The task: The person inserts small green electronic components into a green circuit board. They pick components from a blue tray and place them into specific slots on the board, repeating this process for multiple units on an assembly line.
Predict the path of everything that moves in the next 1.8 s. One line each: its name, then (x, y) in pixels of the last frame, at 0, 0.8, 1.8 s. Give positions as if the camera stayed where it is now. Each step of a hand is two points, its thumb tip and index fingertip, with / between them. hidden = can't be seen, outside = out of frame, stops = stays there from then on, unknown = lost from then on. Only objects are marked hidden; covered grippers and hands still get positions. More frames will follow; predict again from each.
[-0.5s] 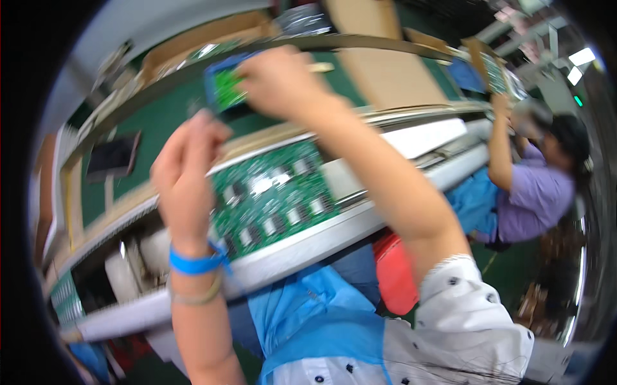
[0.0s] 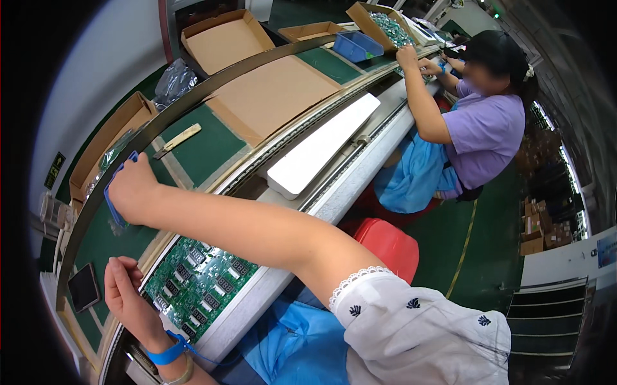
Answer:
left hand: (112, 259)/(131, 264) (114, 258)/(133, 262) (130, 242)/(150, 252)
right hand: (130, 204)/(126, 195) (123, 207)/(121, 197) (245, 208)/(235, 199)

